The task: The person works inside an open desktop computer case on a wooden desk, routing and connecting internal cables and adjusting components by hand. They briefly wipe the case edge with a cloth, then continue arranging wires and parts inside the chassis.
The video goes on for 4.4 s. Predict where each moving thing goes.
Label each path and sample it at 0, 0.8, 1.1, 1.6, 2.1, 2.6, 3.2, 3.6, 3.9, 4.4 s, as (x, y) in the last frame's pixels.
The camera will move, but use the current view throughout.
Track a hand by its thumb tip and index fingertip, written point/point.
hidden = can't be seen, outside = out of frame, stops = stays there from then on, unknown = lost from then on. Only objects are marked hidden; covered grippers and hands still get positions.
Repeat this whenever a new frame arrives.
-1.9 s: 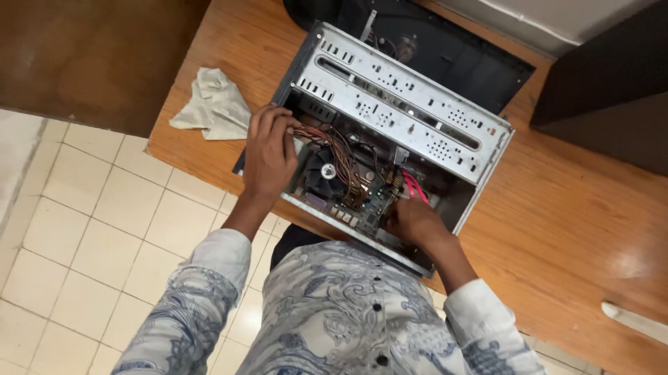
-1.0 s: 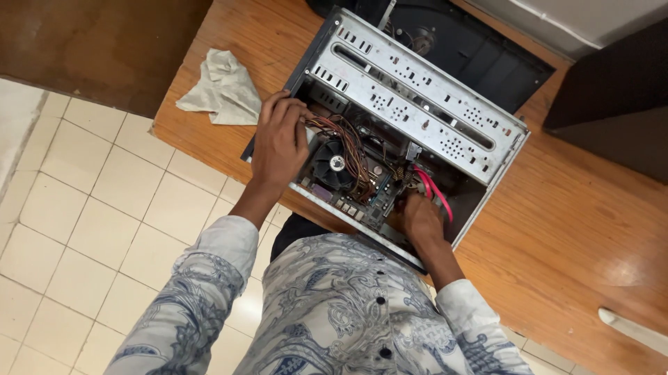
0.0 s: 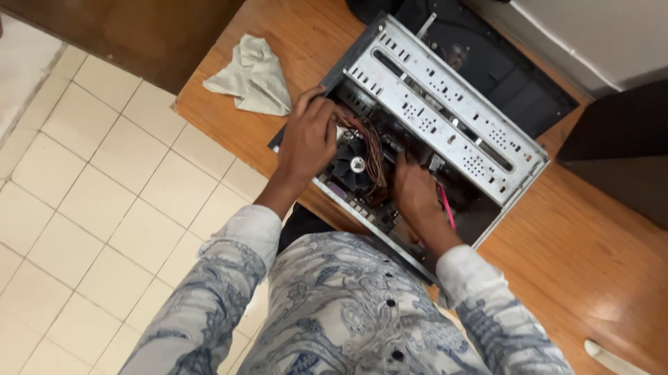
multicolored power supply wire bundle: (373, 148) (373, 144) (372, 148) (374, 145) (361, 138) (345, 132) (342, 131) (346, 134) (350, 133) (352, 138)
yellow and black power lead with connectors: (405, 197) (403, 208) (402, 201) (409, 219) (407, 217) (403, 214) (396, 217) (397, 224) (391, 232) (391, 232)
left hand: (330, 119)/(336, 114) (330, 124)/(340, 120) (332, 126)/(343, 122) (345, 137)/(360, 128) (392, 217)/(395, 210) (409, 175)/(404, 174) (383, 174)/(388, 164) (388, 175)/(398, 172) (389, 184)/(394, 182) (387, 187)/(387, 189)
right hand: (403, 174)/(402, 163) (397, 238)/(393, 227) (399, 207)/(402, 202) (423, 207)/(420, 202) (429, 211)/(423, 202) (427, 207)/(427, 204) (401, 211)/(395, 209) (401, 221)/(401, 213) (405, 232)/(402, 227) (393, 227)/(393, 234)

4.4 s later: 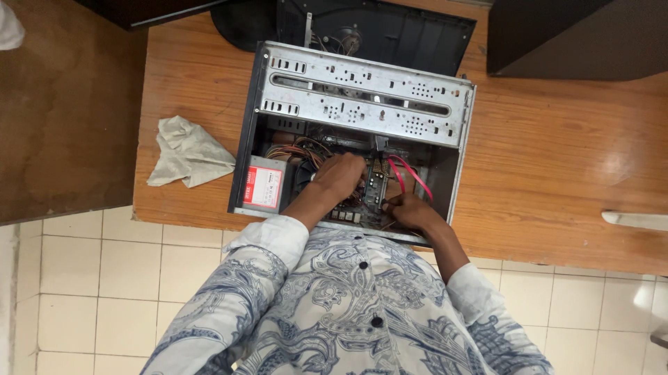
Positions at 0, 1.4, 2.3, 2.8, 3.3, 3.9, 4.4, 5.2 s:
red SATA cable: (408, 172) (408, 172) (408, 172) (408, 172) (408, 172) (414, 162) stops
yellow and black power lead with connectors: (386, 213) (387, 212) (385, 210) (387, 209) (390, 204) (402, 179) (399, 177) (397, 176)
left hand: (357, 178)/(359, 180) (358, 178)/(359, 176) (358, 180)/(360, 176) (359, 180)/(360, 175) (359, 184)/(361, 177) (357, 178)/(376, 160) (364, 184)/(393, 166) (353, 187)/(362, 183)
right hand: (385, 208)/(390, 213) (393, 202)/(389, 210) (387, 199)/(412, 170) (386, 195)/(410, 173) (398, 202)/(391, 203) (407, 177)/(413, 166) (408, 168)/(412, 162) (403, 170)/(415, 158)

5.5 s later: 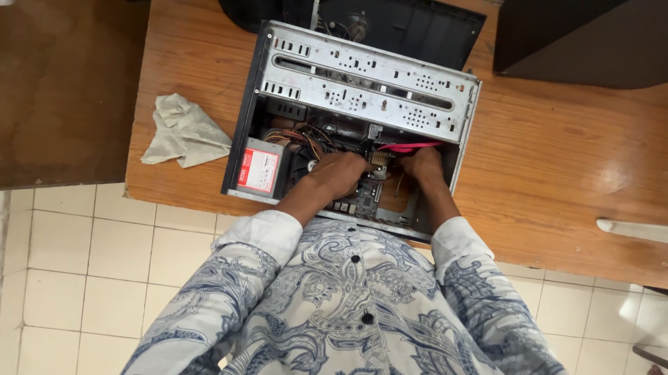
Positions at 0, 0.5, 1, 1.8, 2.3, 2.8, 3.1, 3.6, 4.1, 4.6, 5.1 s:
multicolored power supply wire bundle: (304, 139) (303, 140) (303, 138) (303, 138) (304, 141) (303, 138) (305, 136) (302, 137) (296, 136) (331, 170) (331, 168)
yellow and black power lead with connectors: (397, 170) (392, 172) (387, 172) (386, 172) (387, 176) (389, 178) (390, 176) (389, 176) (387, 180) (396, 167) (377, 198)
left hand: (354, 174)/(372, 171) (350, 175)/(373, 169) (350, 176)/(372, 169) (350, 173)/(373, 164) (352, 173)/(370, 157) (355, 174)/(376, 156) (355, 175)/(378, 157) (353, 171)/(373, 154) (347, 158)/(357, 154) (334, 141)/(344, 144) (324, 141)/(343, 135)
right hand: (400, 161)/(412, 148) (400, 162)/(415, 157) (398, 163)/(413, 151) (398, 163)/(406, 160) (395, 166)/(408, 152) (389, 191)/(397, 184) (388, 187)/(393, 178) (391, 190)/(397, 186) (390, 189)/(388, 188) (399, 164)/(400, 165) (377, 202)/(388, 207)

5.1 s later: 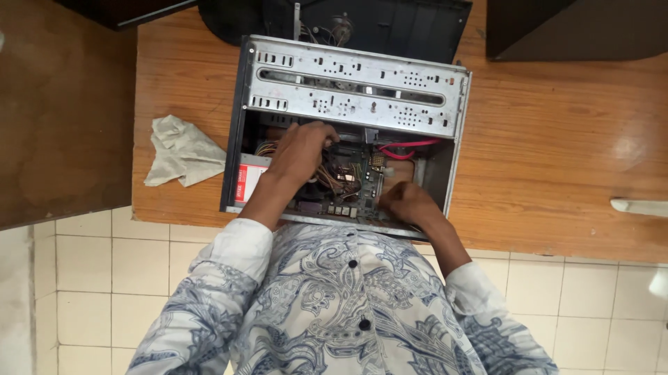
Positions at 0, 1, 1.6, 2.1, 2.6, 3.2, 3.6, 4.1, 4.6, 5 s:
multicolored power supply wire bundle: (324, 174) (321, 170) (323, 175) (323, 178) (322, 178) (330, 179) (336, 177) (337, 171) (338, 176) (331, 178)
yellow and black power lead with connectors: (378, 198) (371, 179) (379, 181) (382, 183) (383, 187) (382, 179) (384, 172) (383, 165) (388, 175) (386, 170)
left hand: (314, 148)/(332, 140) (305, 165)/(327, 144) (328, 151)/(330, 141) (329, 147)/(333, 136) (326, 145)/(327, 134) (334, 157)/(337, 147) (337, 157)/(340, 150) (338, 154)/(342, 147) (334, 154)/(337, 146) (324, 155)/(329, 141)
right hand: (377, 202)/(390, 205) (365, 175)/(374, 155) (374, 184)/(373, 173) (370, 208)/(369, 184) (387, 206)/(385, 196) (385, 199)/(384, 192) (386, 187)/(388, 180) (390, 179)/(393, 167) (384, 183)/(390, 169) (385, 181)/(390, 178)

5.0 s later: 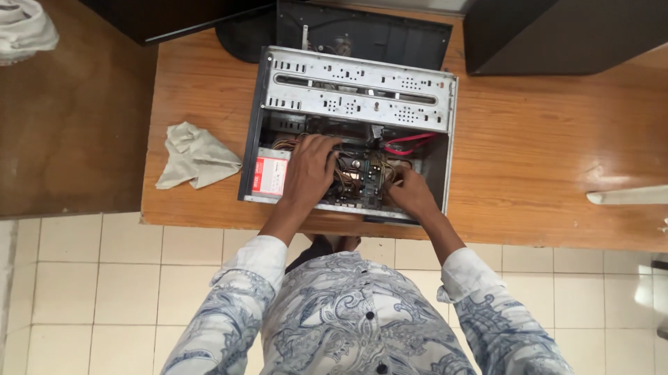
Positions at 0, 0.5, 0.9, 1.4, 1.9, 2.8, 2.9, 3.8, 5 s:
multicolored power supply wire bundle: (340, 175) (317, 138) (316, 137) (315, 137) (319, 138) (318, 138) (318, 138) (321, 130) (342, 158)
left hand: (334, 153)/(339, 141) (362, 181)/(351, 162) (354, 178)/(348, 169) (353, 174)/(349, 167) (356, 177)/(350, 168) (356, 177)/(351, 168) (357, 177)/(351, 167) (358, 157)/(350, 155) (342, 141)/(330, 142)
right hand: (388, 183)/(392, 181) (391, 173)/(386, 167) (390, 176)/(389, 170) (389, 179)/(389, 163) (390, 179)/(390, 166) (390, 178)/(390, 168) (390, 177)/(390, 168) (388, 182)/(385, 178) (387, 187)/(383, 180)

